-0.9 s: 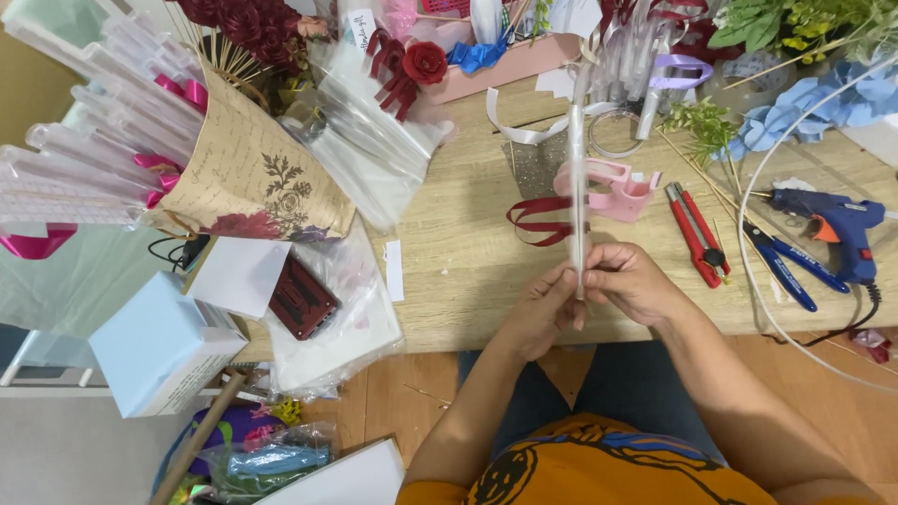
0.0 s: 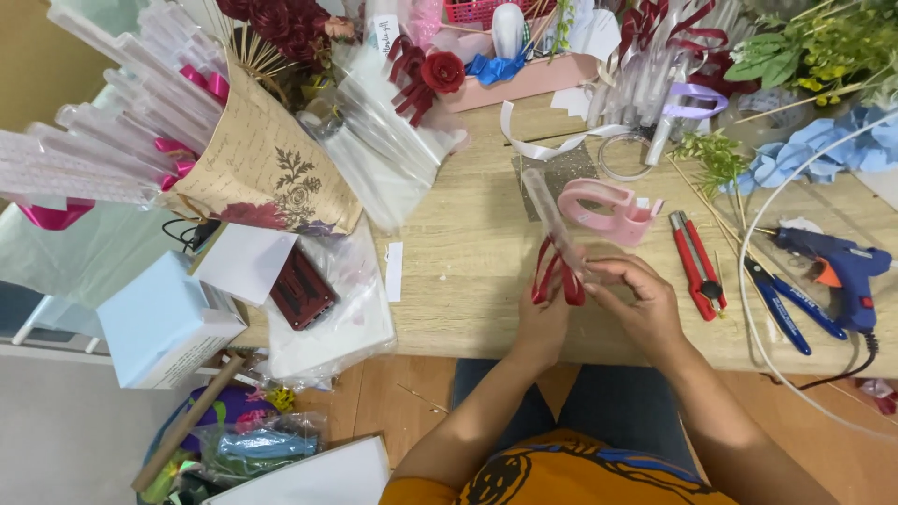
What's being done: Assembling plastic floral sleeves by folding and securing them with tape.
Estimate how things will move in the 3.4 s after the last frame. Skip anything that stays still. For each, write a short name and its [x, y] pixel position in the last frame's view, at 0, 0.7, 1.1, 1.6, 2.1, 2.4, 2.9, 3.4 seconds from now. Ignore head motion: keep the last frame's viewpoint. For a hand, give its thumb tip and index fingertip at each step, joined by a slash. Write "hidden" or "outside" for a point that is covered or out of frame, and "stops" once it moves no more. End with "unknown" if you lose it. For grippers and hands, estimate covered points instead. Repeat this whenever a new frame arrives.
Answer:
clear rolled plastic sleeve with dark red ribbon: [556, 231] [575, 217] [613, 171] [686, 14] [660, 21] [655, 38] stops
left hand: [577, 273]/[577, 252] [613, 263]/[604, 239] [582, 254]/[587, 240] [485, 206]/[492, 193] [489, 208]/[497, 198] [460, 192]/[455, 172] [435, 170]/[409, 142] [418, 168]/[404, 140]
right hand: [582, 287]/[586, 265] [621, 288]/[619, 260] [646, 266]/[650, 236] [676, 78]/[680, 61] [629, 93]/[635, 77] [665, 93]/[662, 78] [649, 216]/[649, 211] [638, 235]/[635, 223]

